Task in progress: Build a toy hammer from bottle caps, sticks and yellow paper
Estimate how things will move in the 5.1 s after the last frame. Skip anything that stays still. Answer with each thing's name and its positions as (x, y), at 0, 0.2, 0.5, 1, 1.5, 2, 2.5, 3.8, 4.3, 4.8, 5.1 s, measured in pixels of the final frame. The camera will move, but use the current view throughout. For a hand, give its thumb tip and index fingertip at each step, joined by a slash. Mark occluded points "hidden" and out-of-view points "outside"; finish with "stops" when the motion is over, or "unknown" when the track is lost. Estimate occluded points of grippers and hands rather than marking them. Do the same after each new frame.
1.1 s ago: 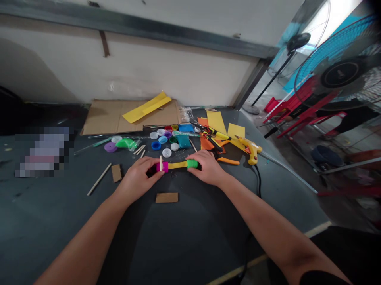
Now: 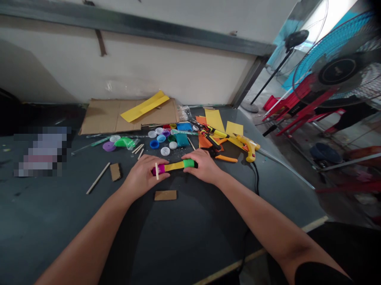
toy assembly with pink and green caps on a yellow strip: (174, 166) (174, 166) (174, 167) (173, 166) (174, 163) (172, 162) (168, 155) stops
left hand: (169, 174)/(168, 164) (171, 174)/(172, 164) (169, 173)/(175, 166) (167, 174)/(170, 156) (160, 171)/(160, 154) (158, 166)/(157, 155) (152, 161)/(151, 150) (146, 188)/(163, 171) (150, 180)/(171, 167) (151, 191)/(172, 177) (156, 182)/(166, 176)
right hand: (183, 171)/(182, 159) (183, 171)/(183, 159) (183, 172)/(183, 158) (182, 170)/(183, 161) (184, 167)/(185, 154) (184, 165)/(185, 153) (207, 152)/(201, 141) (191, 177)/(185, 167) (194, 176)/(187, 168) stops

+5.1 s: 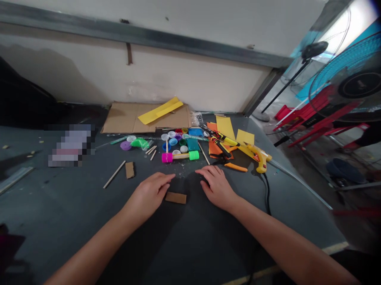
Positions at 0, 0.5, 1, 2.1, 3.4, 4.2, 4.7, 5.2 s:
small brown cardboard piece: (130, 169) (130, 169) (129, 169) (189, 170) (183, 176) (185, 171) (182, 175) (180, 162)
left hand: (167, 183)/(176, 178) (171, 181)/(165, 190) (129, 172)/(127, 172) (171, 163)/(176, 161) (165, 161)/(169, 161) stops
right hand: (203, 181)/(196, 173) (203, 181)/(196, 173) (200, 184)/(192, 175) (192, 171)/(191, 169) (186, 174)/(184, 177) (190, 169)/(187, 170) (188, 172)/(184, 173) (187, 164)/(185, 163)

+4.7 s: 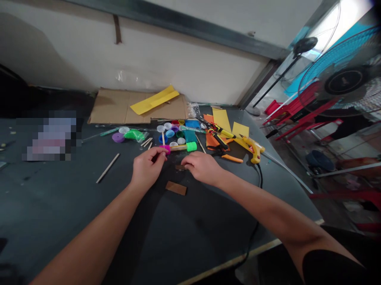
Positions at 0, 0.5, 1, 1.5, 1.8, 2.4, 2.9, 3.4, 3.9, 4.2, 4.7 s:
small brown cardboard piece: (180, 167) (177, 154) (181, 164) (180, 168) (178, 168) (178, 170) (178, 173) (178, 168) (178, 170) (181, 169) (181, 169)
left hand: (163, 153)/(167, 153) (163, 154)/(167, 153) (164, 154)/(168, 154) (164, 154)/(168, 153) (164, 154)/(168, 153) (164, 154)/(168, 153) (164, 154)/(168, 154) (164, 154)/(168, 154) (165, 153)/(168, 152) (166, 152)/(163, 147) (158, 150)/(157, 159)
right hand: (186, 164)/(182, 165) (185, 156)/(183, 155) (187, 163)/(182, 163) (184, 165)/(180, 168) (185, 165)/(179, 166) (188, 164)/(184, 165) (186, 173)/(182, 175) (182, 169)/(182, 167) (182, 171)/(179, 171) (193, 158)/(195, 161) (203, 158)/(202, 158)

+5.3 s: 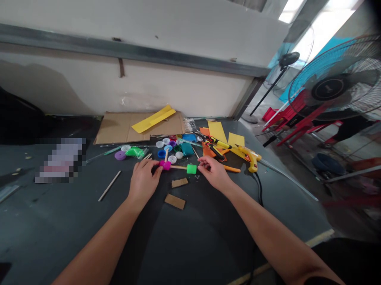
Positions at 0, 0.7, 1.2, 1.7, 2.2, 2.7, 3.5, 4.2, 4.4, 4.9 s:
left hand: (161, 166)/(159, 164) (158, 174)/(164, 162) (165, 175)/(167, 165) (166, 175)/(167, 168) stops
right hand: (200, 167)/(198, 162) (196, 175)/(193, 161) (190, 178)/(184, 167) (188, 181)/(180, 173) (188, 172)/(183, 171) (185, 176)/(179, 169) (189, 178)/(183, 171) (186, 181)/(181, 170) (187, 179)/(182, 172) (185, 182)/(180, 172)

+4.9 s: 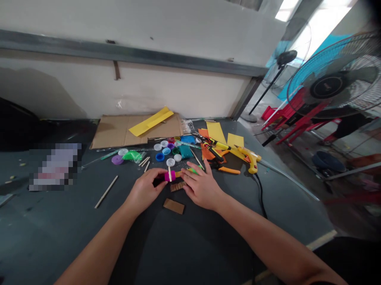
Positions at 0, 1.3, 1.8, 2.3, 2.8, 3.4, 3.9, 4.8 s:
left hand: (165, 179)/(168, 172) (165, 180)/(169, 173) (166, 180)/(169, 174) (166, 180)/(168, 174) (166, 179)/(168, 172) (166, 178)/(168, 170) (166, 179)/(169, 171) (165, 175)/(162, 163)
right hand: (184, 185)/(178, 175) (187, 186)/(180, 177) (189, 186)/(183, 175) (192, 185)/(186, 174) (196, 175)/(194, 166) (196, 174)/(193, 170) (196, 173)/(192, 162) (227, 150)/(222, 145)

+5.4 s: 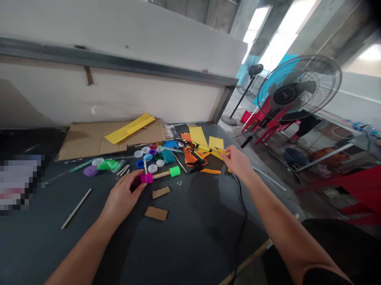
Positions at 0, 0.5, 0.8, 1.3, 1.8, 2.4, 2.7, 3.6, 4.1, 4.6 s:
toy assembly with pink and green caps on a yellow strip: (161, 175) (147, 180) stops
long yellow paper strip: (130, 128) (130, 128) (130, 128) (128, 130) (150, 159) (161, 185) (164, 180) (163, 186) (165, 189) (166, 188)
left hand: (144, 182)/(143, 171) (124, 175)/(127, 179) (129, 177)/(123, 193) (130, 176)/(129, 190) (118, 173)/(130, 174) (162, 182)/(161, 186) (163, 182)/(162, 183) (174, 194)/(171, 189) (175, 200)/(174, 197) (175, 199)/(175, 196)
right hand: (223, 154)/(226, 152) (194, 157)/(193, 161) (182, 156)/(180, 159) (137, 140)/(136, 140) (177, 169)/(161, 165) (173, 195)/(181, 178) (179, 190)/(178, 188) (175, 198)/(177, 201) (176, 204)/(178, 206) (176, 200)/(177, 203)

